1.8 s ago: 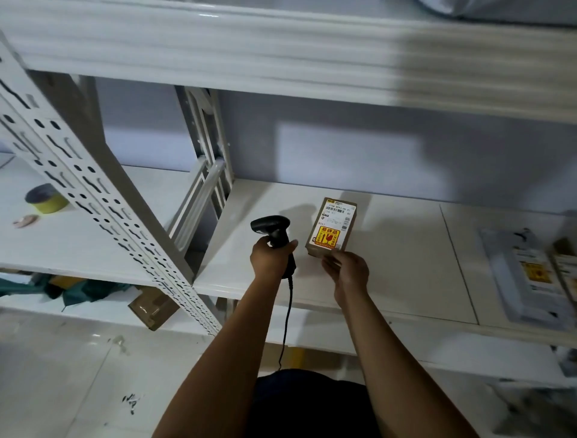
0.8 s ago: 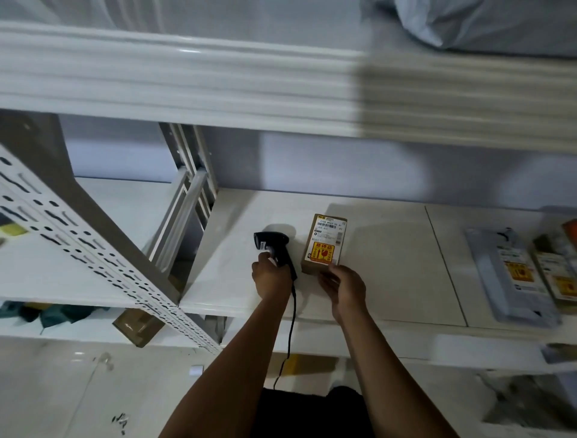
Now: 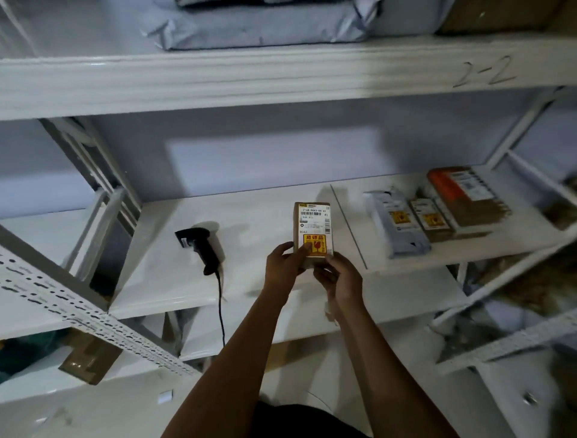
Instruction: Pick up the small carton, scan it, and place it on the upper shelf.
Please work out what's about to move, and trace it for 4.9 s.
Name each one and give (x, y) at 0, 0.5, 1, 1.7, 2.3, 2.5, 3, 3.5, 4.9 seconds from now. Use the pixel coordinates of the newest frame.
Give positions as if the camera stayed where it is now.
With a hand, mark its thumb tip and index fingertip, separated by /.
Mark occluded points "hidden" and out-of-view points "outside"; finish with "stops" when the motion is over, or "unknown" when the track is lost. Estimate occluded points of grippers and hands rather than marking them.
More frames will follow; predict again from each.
small carton with yellow fragile sticker: (314, 231) (457, 293) (557, 293) outside outside outside outside outside outside
left hand: (309, 246)/(302, 245) (452, 320)/(439, 303) (543, 316)/(530, 297) outside outside outside outside outside outside
right hand: (327, 257)/(323, 251) (471, 329)/(463, 316) (566, 333)/(557, 320) outside outside outside outside outside outside

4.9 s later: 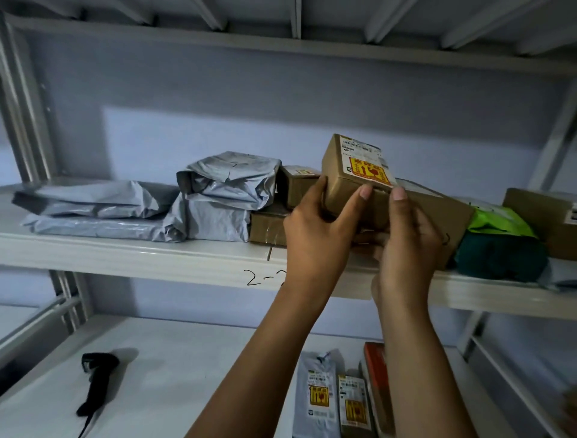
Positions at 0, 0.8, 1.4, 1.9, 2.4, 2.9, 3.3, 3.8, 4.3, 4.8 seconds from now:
small carton with yellow fragile sticker: (359, 179) (374, 173) (352, 195) (343, 195) (337, 195) (333, 192) (331, 191) (320, 193) stops
cardboard box marked 4-2-2002: (442, 221) (442, 221) (442, 221) (442, 221) (442, 221) (442, 221) (442, 221) (425, 219) stops
left hand: (360, 185)/(349, 180) (376, 175)/(355, 172) (353, 190)/(349, 202) (320, 150)/(320, 143) (336, 169)/(313, 173) (333, 160)/(305, 190) (332, 162)/(300, 194) (339, 174)/(306, 192) (342, 173)/(312, 178) (342, 175)/(313, 170)
right hand: (400, 189)/(382, 192) (384, 190)/(404, 184) (363, 207)/(376, 198) (357, 213)/(377, 200) (342, 221)/(378, 182) (339, 216)/(371, 183) (339, 211)/(364, 186) (324, 229)/(362, 189) (347, 221)/(355, 202) (524, 217)/(509, 209)

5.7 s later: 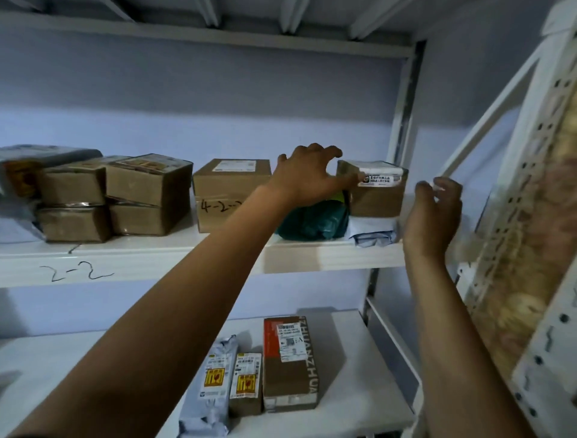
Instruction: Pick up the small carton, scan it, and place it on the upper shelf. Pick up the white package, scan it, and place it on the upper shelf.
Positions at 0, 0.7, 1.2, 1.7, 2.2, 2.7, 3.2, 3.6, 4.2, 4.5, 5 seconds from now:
cardboard box marked 4-2-2002: (231, 191) (236, 201) (220, 201) (205, 199) (215, 201) stops
left hand: (361, 173)/(341, 151) (289, 174)/(255, 167) (260, 167)/(246, 166) (243, 138)/(232, 155) (249, 162)/(231, 162) (87, 138)/(75, 121) outside outside (9, 208)/(12, 218) (57, 241)/(45, 264) (121, 326)/(89, 352)
right hand: (422, 185)/(428, 182) (376, 167)/(357, 176) (356, 163)/(341, 176) (358, 163)/(340, 183) (376, 160)/(396, 145) (97, 153)/(111, 138) outside outside (40, 192)/(39, 193) (82, 233)/(77, 235) (179, 325)/(172, 326)

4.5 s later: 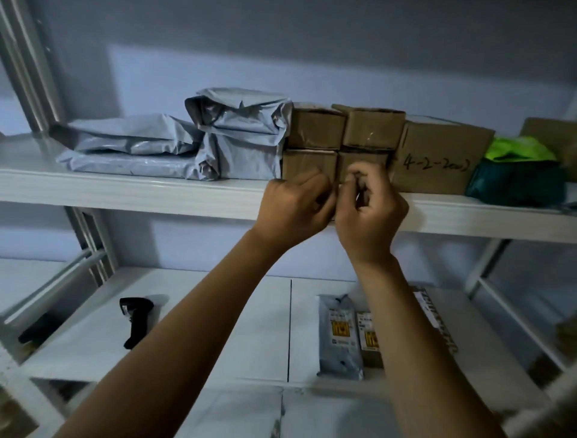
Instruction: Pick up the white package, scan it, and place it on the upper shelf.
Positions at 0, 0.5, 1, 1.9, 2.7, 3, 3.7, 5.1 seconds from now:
black barcode scanner: (138, 319) (138, 319) (138, 319) (138, 319) (139, 312) (131, 299) (120, 278) (113, 271)
white plastic package with yellow fragile sticker: (339, 335) (339, 335) (338, 328) (265, 320) (194, 322) (190, 308) stops
left hand: (326, 180)/(313, 201) (325, 270)/(310, 288) (332, 354)/(319, 359) (265, 354)/(262, 360) (142, 337)/(133, 314) (135, 310)/(135, 313) (127, 285)/(128, 290) (122, 280)/(121, 282)
right hand: (358, 175)/(350, 176) (371, 277)/(367, 276) (355, 358)/(353, 362) (277, 348)/(274, 347) (188, 343)/(193, 347) (179, 331)/(189, 331) stops

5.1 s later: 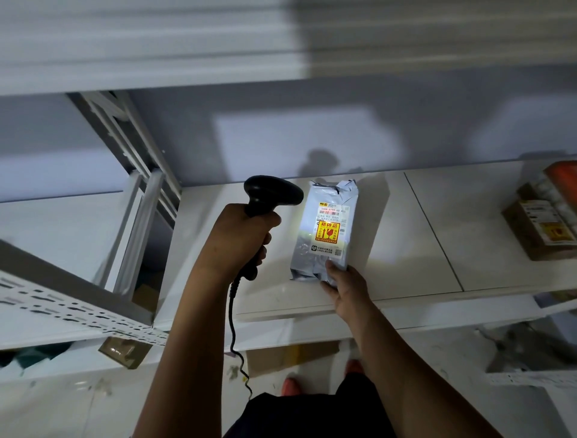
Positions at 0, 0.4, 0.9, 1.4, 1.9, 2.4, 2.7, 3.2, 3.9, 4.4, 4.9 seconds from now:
black barcode scanner: (261, 210) (268, 209) (270, 210) (273, 218) (281, 220) (279, 221) (276, 223) (276, 223) (273, 222) (276, 220) (286, 228)
left hand: (275, 219)/(272, 222) (279, 220)/(273, 221) (280, 221)/(275, 224) (283, 226)/(281, 235) (289, 229)/(287, 237) (288, 232)/(285, 237) (286, 234)/(284, 239) (288, 234)/(284, 240) (287, 231)/(285, 236) (290, 232)/(286, 238) (295, 241)/(295, 246)

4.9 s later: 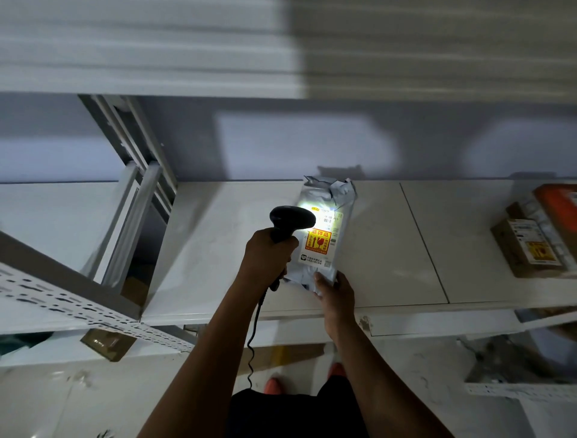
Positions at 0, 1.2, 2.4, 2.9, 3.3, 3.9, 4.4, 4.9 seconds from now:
black barcode scanner: (283, 233) (279, 240) (248, 250) (259, 248) (259, 241) (263, 260) (263, 260) hidden
white plastic package with yellow fragile sticker: (320, 235) (321, 234) (318, 236) (318, 237) (324, 237) (503, 252) outside outside
left hand: (290, 245)/(289, 250) (286, 250)/(287, 254) (267, 270)/(250, 247) (267, 271)/(244, 251) (263, 250)/(261, 244) (463, 288)/(457, 286) outside outside
right hand: (315, 274)/(321, 268) (315, 275)/(321, 268) (321, 270)/(323, 267) (322, 270)/(323, 268) (327, 270)/(329, 265) (509, 308)/(494, 292) outside outside

